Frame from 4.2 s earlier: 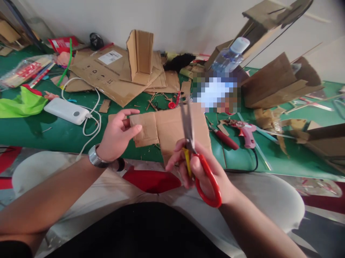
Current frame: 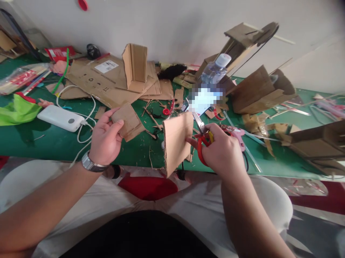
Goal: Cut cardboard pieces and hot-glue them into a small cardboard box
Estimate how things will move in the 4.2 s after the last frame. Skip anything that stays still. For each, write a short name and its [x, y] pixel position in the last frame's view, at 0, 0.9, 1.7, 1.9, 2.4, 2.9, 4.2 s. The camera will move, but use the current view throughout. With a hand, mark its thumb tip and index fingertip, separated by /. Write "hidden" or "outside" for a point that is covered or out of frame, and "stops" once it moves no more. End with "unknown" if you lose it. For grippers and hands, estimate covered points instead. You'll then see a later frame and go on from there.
red and yellow handled scissors: [203, 134] [194, 125] [175, 142] [181, 142] [183, 148] hidden [166, 161]
large cardboard rectangle: [177, 142] [144, 139] [133, 136] stops
small cardboard square: [127, 121] [114, 113] [146, 140] [150, 145] [157, 160] [155, 149] [151, 148]
left hand: [124, 120]/[119, 108] [108, 110]/[99, 99] [145, 141]/[140, 128] [148, 151]/[144, 131] [151, 183]/[158, 142] [153, 170]/[154, 134] [156, 155]/[157, 141]
right hand: [185, 136]/[199, 133] [170, 128]/[187, 125] [149, 148]/[169, 143] [156, 150]/[174, 143] [162, 160]/[176, 150] unknown

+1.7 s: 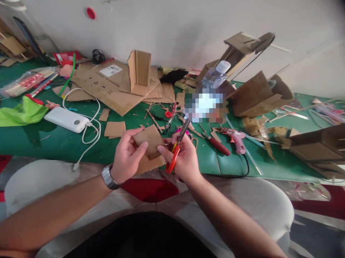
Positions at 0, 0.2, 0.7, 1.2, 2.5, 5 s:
red and yellow handled scissors: [178, 144] [184, 144] [186, 150] hidden [169, 162] [158, 163]
small cardboard square: [149, 141] [154, 146] [161, 161] [159, 150] [154, 149] [135, 139]
left hand: [148, 142]/[144, 130] [152, 152]/[148, 132] [155, 183]/[162, 143] [157, 170]/[157, 135] [159, 156]/[160, 142] [146, 135]/[141, 137]
right hand: [153, 149]/[172, 145] [160, 151]/[177, 144] [165, 160]/[178, 151] unknown

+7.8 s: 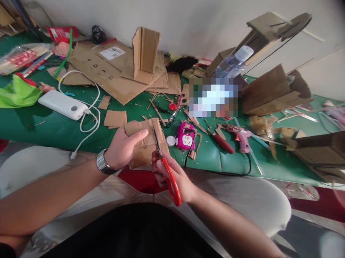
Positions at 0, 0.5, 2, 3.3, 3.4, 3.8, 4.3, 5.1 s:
red and yellow handled scissors: [161, 156] [159, 154] [159, 152] [162, 151] [162, 150] [171, 145] [178, 146] [169, 154]
small cardboard square: [139, 133] [139, 133] [138, 131] [142, 136] [143, 137] [143, 137] [153, 158] [153, 152]
right hand: [154, 159]/[154, 162] [150, 158]/[155, 163] [153, 153]/[146, 150] [154, 151]/[155, 161] [155, 150]/[155, 161] [161, 145]/[159, 149] [159, 154]/[163, 146] [149, 174]/[155, 139]

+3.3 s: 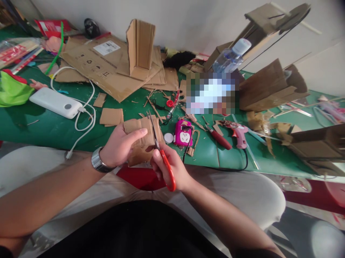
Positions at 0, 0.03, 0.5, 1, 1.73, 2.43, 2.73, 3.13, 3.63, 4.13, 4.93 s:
red and yellow handled scissors: [159, 148] [160, 148] [168, 142] [176, 142] [166, 151] [173, 145] [169, 146] [174, 142] stops
small cardboard square: [139, 133] [140, 135] [140, 135] [150, 155] [150, 149] [154, 147] [151, 149] [130, 122] [113, 116] [109, 111] [114, 112]
left hand: [151, 129]/[152, 128] [151, 130]/[153, 127] [150, 133]/[153, 129] [160, 152]/[156, 153] [159, 146]/[159, 144] [159, 146]/[157, 135] [154, 169]/[162, 135] [132, 135]/[137, 113] [114, 126]/[118, 109] [113, 120]/[113, 104] [118, 121]/[116, 107]
right hand: [150, 148]/[152, 158] [152, 148]/[153, 159] [157, 143]/[156, 146] [155, 151]/[160, 144] [146, 171]/[152, 136] [152, 168]/[160, 136] [150, 168]/[157, 141] [157, 151]/[160, 131] stops

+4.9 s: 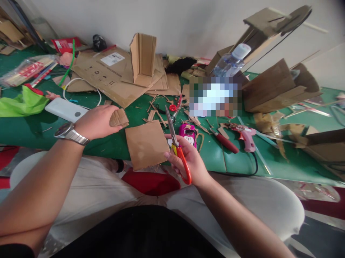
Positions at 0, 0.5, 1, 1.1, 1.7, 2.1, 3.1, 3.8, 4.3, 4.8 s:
red and yellow handled scissors: [176, 145] [177, 146] [176, 145] [176, 145] [176, 145] [176, 145] [180, 146] [203, 138] [213, 135] [225, 131]
large cardboard rectangle: [147, 144] [147, 144] [147, 144] [147, 144] [147, 144] [147, 144] [147, 144] [151, 146] [149, 158] [154, 139]
small cardboard square: [119, 118] [121, 119] [122, 118] [122, 118] [116, 118] [120, 120] [142, 131] [173, 139] [180, 134] [189, 127]
left hand: [123, 126]/[121, 113] [124, 127]/[122, 113] [126, 126]/[124, 113] [126, 126]/[123, 112] [121, 127]/[117, 112] [124, 130]/[122, 112] [146, 141]/[145, 120] [151, 157]/[146, 121] [148, 132]/[145, 136] [141, 118]/[139, 121]
right hand: [160, 154]/[163, 138] [160, 155]/[163, 137] [160, 154]/[162, 137] [161, 154]/[162, 137] [159, 154]/[162, 138] [159, 154]/[162, 138] [164, 148]/[173, 145] [182, 140]/[195, 135] [190, 136]/[204, 132] [201, 130]/[215, 128]

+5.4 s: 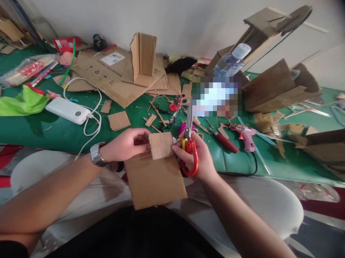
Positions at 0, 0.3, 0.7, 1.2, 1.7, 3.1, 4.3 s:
red and yellow handled scissors: [188, 141] [207, 136] [223, 129] [244, 127] [226, 129] [182, 154] [185, 155]
large cardboard rectangle: [155, 176] [161, 177] [164, 188] [160, 133] [163, 130] [158, 166] [161, 176]
small cardboard square: [161, 145] [177, 134] [193, 126] [212, 117] [195, 120] [160, 146] [162, 150]
left hand: [156, 149]/[153, 144] [155, 148]/[152, 149] [150, 155]/[150, 155] [139, 133]/[141, 119] [162, 158]/[162, 139] [156, 144]/[155, 133] [161, 151]/[164, 137]
right hand: [169, 146]/[179, 141] [187, 135]/[197, 131] [201, 131]/[213, 125] [217, 126]/[232, 122] [201, 130]/[215, 126] [164, 158]/[175, 151] [161, 167]/[175, 152]

